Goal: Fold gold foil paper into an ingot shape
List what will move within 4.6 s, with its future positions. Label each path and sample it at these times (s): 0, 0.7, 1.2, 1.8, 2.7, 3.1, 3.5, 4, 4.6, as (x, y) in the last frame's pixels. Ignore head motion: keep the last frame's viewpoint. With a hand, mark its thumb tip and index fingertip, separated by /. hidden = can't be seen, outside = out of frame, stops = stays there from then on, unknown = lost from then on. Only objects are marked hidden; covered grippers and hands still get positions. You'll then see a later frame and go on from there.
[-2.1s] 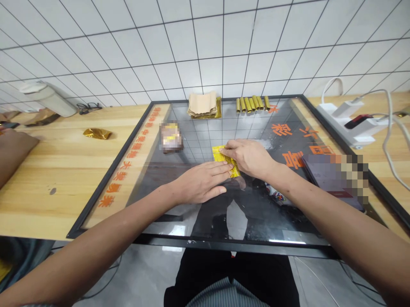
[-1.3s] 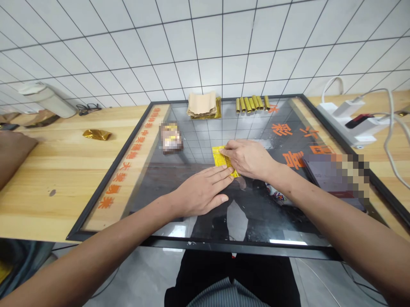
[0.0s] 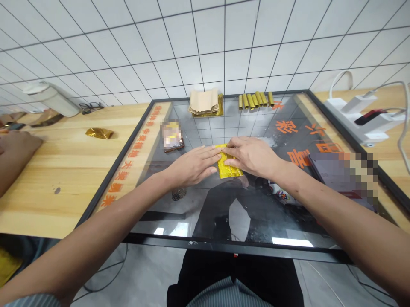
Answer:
left hand: (216, 170)/(223, 158) (213, 189)/(223, 177) (213, 196)/(223, 182) (215, 167)/(223, 156) (214, 195)/(223, 181) (216, 169)/(225, 164) (214, 159)/(229, 159) (215, 161)/(230, 160) (217, 162)/(233, 161)

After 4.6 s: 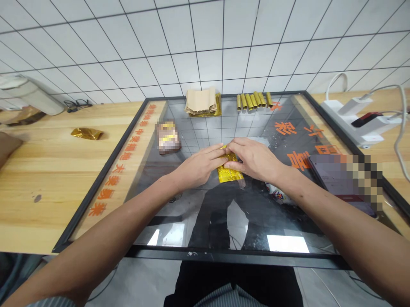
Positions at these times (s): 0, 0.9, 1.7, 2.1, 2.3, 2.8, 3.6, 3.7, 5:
left hand: (216, 165)/(233, 164) (214, 164)/(232, 164) (214, 164)/(230, 165) (214, 165)/(231, 165) (214, 165)/(230, 165) (216, 165)/(229, 165) (216, 165)/(231, 164) (216, 165)/(232, 164) (208, 164)/(222, 159)
right hand: (226, 163)/(228, 156) (255, 166)/(234, 161) (262, 182)/(239, 179) (251, 184)/(231, 180) (253, 188)/(233, 183) (249, 153)/(232, 142) (243, 158)/(224, 146) (241, 158)/(222, 144) (239, 162)/(220, 152)

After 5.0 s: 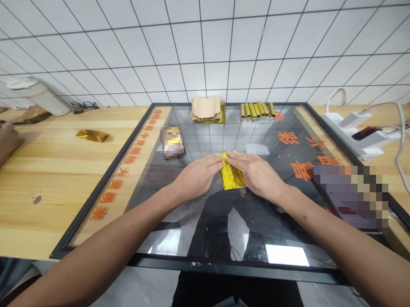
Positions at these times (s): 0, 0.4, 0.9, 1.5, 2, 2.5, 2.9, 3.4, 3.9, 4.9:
left hand: (213, 170)/(227, 166) (207, 165)/(222, 158) (209, 168)/(222, 163) (209, 165)/(224, 162) (215, 169)/(230, 165) (215, 170)/(230, 168) (217, 170)/(232, 168) (217, 171)/(230, 168) (215, 170)/(230, 168) (213, 167)/(229, 160)
right hand: (243, 169)/(225, 159) (243, 169)/(225, 159) (244, 169)/(224, 160) (243, 168)/(224, 160) (246, 166)/(225, 157) (247, 163)/(229, 151) (241, 165)/(222, 151) (251, 164)/(233, 151) (250, 165)/(233, 154) (241, 168)/(225, 158)

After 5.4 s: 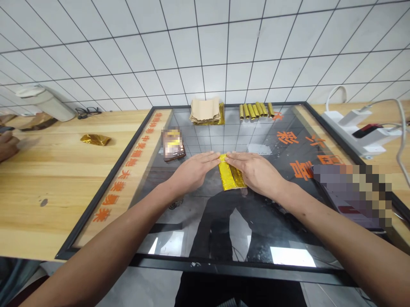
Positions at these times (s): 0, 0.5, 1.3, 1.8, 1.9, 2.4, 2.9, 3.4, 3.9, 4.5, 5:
left hand: (204, 168)/(222, 161) (206, 168)/(221, 164) (213, 171)/(226, 168) (214, 173)/(231, 169) (215, 173)/(230, 170) (218, 174)/(232, 170) (214, 173)/(233, 169) (212, 173)/(234, 171) (213, 175)/(232, 170) (213, 175)/(232, 171) (211, 173)/(232, 165)
right hand: (240, 168)/(225, 160) (239, 169)/(224, 160) (238, 168)/(227, 164) (243, 168)/(226, 164) (247, 166)/(228, 162) (242, 165)/(225, 156) (249, 168)/(230, 160) (248, 172)/(231, 162) (262, 190)/(238, 178) (261, 193)/(238, 179) (253, 175)/(234, 168)

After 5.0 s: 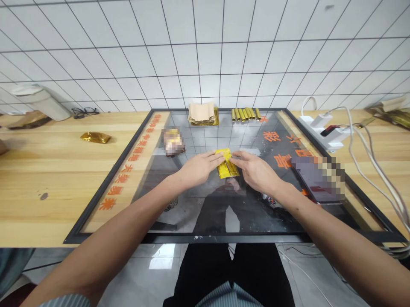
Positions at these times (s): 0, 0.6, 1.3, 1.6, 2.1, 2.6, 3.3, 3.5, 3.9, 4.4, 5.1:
left hand: (208, 167)/(227, 159) (209, 166)/(225, 163) (210, 166)/(227, 164) (212, 167)/(229, 166) (212, 167)/(226, 166) (213, 167)/(228, 166) (212, 168)/(229, 165) (212, 168)/(228, 165) (209, 168)/(228, 165) (210, 167)/(228, 163) (223, 181)/(225, 170)
right hand: (244, 166)/(228, 161) (245, 169)/(228, 164) (242, 171)/(226, 168) (243, 166)/(227, 164) (237, 160)/(224, 154) (238, 164)/(226, 160) (242, 175)/(228, 169) (245, 180)/(229, 173) (250, 173)/(239, 167) (245, 175)/(236, 166) (241, 174)/(236, 175)

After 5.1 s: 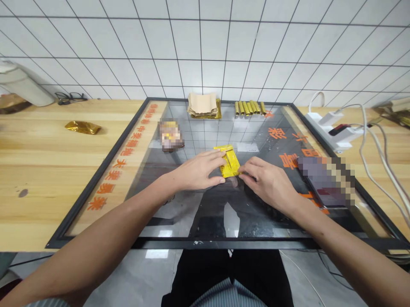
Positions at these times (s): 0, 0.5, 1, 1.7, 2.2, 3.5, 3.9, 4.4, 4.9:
left hand: (224, 181)/(228, 168) (228, 183)/(229, 167) (224, 171)/(227, 169) (221, 169)/(226, 169) (212, 171)/(221, 170) (217, 175)/(216, 176) (218, 173)/(216, 175) stops
right hand: (244, 174)/(239, 175) (243, 170)/(241, 173) (241, 175)/(236, 166) (243, 178)/(235, 168) (237, 177)/(226, 171) (231, 174)/(225, 174) (229, 172)/(225, 174) (225, 169)/(225, 174) (224, 168)/(228, 175)

